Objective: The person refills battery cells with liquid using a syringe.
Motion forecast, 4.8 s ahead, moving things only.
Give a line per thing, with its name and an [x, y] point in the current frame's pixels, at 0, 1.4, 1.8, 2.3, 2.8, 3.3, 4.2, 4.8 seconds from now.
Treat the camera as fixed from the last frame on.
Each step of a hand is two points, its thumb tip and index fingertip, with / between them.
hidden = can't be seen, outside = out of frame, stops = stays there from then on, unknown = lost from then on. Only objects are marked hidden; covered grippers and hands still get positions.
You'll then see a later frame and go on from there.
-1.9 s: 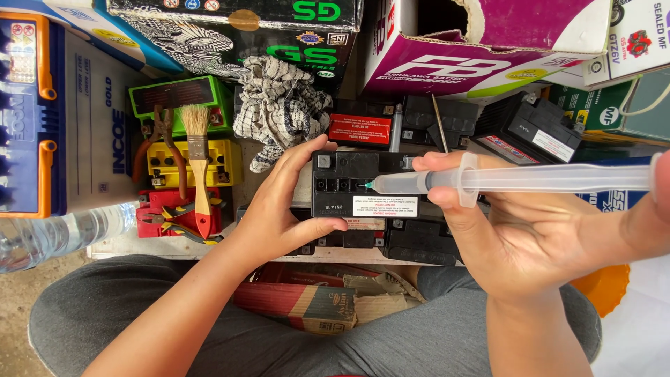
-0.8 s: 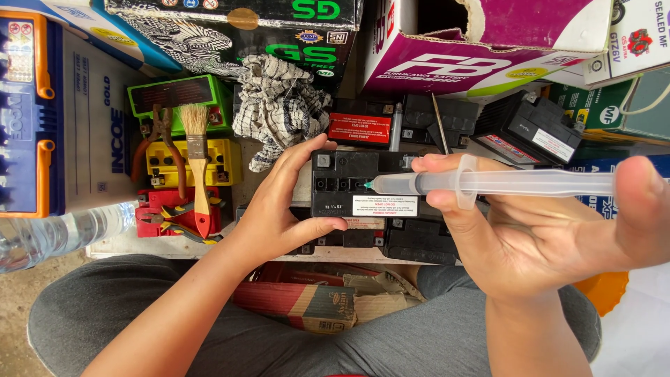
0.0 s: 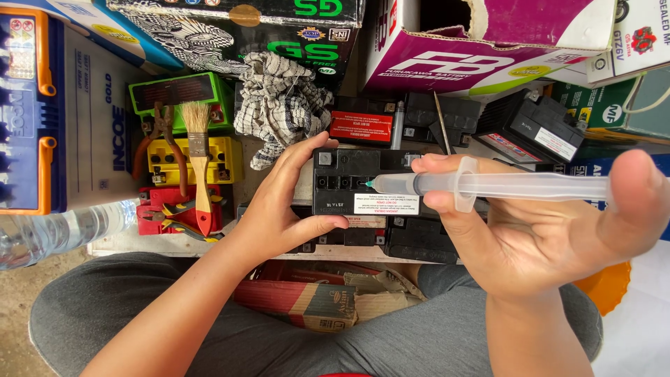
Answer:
clear plastic syringe with needle: [461, 183] [461, 182] [459, 183] [458, 180] [460, 177] [457, 193] [457, 190] [476, 204]
right hand: [443, 187]/[615, 180] [453, 175]/[610, 181] [450, 184]/[594, 187] [443, 184]/[634, 142] [443, 182]/[629, 170] [447, 196]/[575, 198] [446, 191]/[580, 191] [463, 203]/[617, 231]

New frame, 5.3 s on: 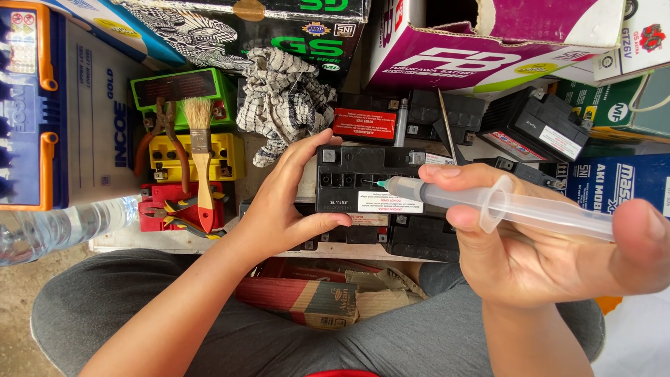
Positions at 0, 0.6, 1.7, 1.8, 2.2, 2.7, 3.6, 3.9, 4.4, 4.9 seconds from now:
clear plastic syringe with needle: [484, 201] [483, 192] [480, 202] [481, 202] [480, 202] [480, 190] [472, 200] [473, 199] [470, 199] [466, 199]
right hand: [468, 206]/[620, 221] [464, 178]/[652, 193] [464, 211]/[587, 221] [464, 212]/[583, 225] [467, 209]/[579, 218] [464, 191]/[608, 179] [463, 208]/[556, 198] [465, 207]/[549, 201] [466, 214]/[532, 203] [466, 213]/[521, 205]

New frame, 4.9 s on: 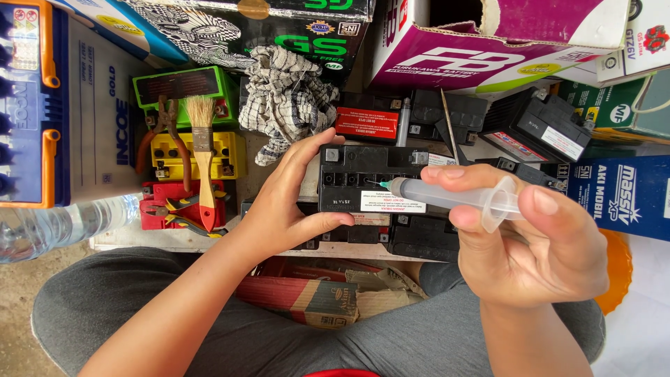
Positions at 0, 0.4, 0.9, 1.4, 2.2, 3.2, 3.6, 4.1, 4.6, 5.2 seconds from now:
clear plastic syringe with needle: [471, 199] [468, 198] [466, 198] [465, 197] [462, 186] outside outside outside [629, 293] [618, 276]
left hand: [351, 220]/[331, 133] [350, 220]/[332, 133] [351, 220]/[331, 133] [350, 220]/[331, 133] [350, 219]/[331, 133] [355, 216]/[332, 133] [421, 324]/[435, 300] outside [595, 288]/[621, 279] [595, 271]/[616, 261]
right hand: [471, 213]/[528, 206] [473, 211]/[524, 205] [475, 212]/[521, 199] [477, 212]/[514, 195] [467, 191]/[514, 168] outside outside [652, 322]/outside [599, 293]/[660, 292] [602, 279]/[635, 272]

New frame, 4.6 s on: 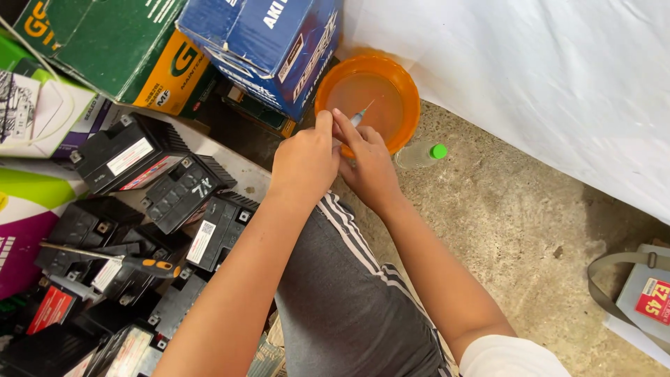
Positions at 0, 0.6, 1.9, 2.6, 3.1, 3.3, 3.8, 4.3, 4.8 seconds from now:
clear plastic syringe with needle: [345, 128] [342, 116] [347, 111] [345, 108] [344, 108] [342, 111] [340, 114] stops
left hand: [334, 152]/[327, 129] [334, 129]/[329, 108] [328, 128]/[336, 107] [330, 121]/[333, 108] [327, 121]/[321, 127] [326, 122]/[316, 136] [318, 131]/[313, 142] [325, 131]/[314, 145] [324, 135]/[312, 151]
right hand: [340, 151]/[339, 111] [333, 136]/[334, 105] [338, 129]/[335, 112] [337, 122]/[338, 108] [335, 120]/[334, 109] [333, 123]/[332, 110] [334, 129]/[332, 111] stops

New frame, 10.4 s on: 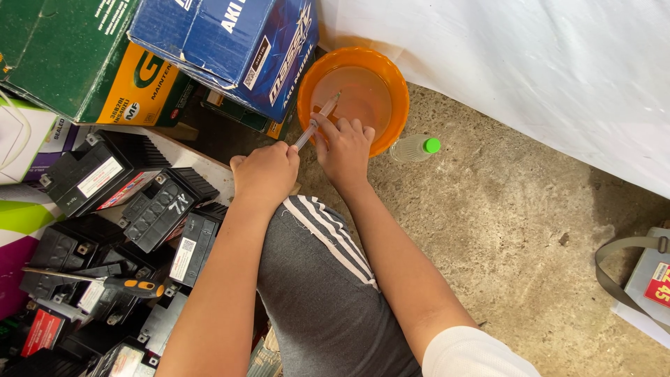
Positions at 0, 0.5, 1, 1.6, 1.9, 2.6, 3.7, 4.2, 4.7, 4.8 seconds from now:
clear plastic syringe with needle: [316, 123] [313, 124] [338, 130] [176, 276] [61, 371] outside outside outside outside outside
left hand: [294, 148]/[288, 161] [290, 145]/[287, 159] [270, 149]/[269, 144] [158, 303]/[137, 294] outside outside outside outside outside outside
right hand: [316, 133]/[316, 116] [314, 132]/[313, 118] [324, 131]/[325, 108] [175, 314]/[161, 227] outside/[4, 286] outside outside outside outside outside

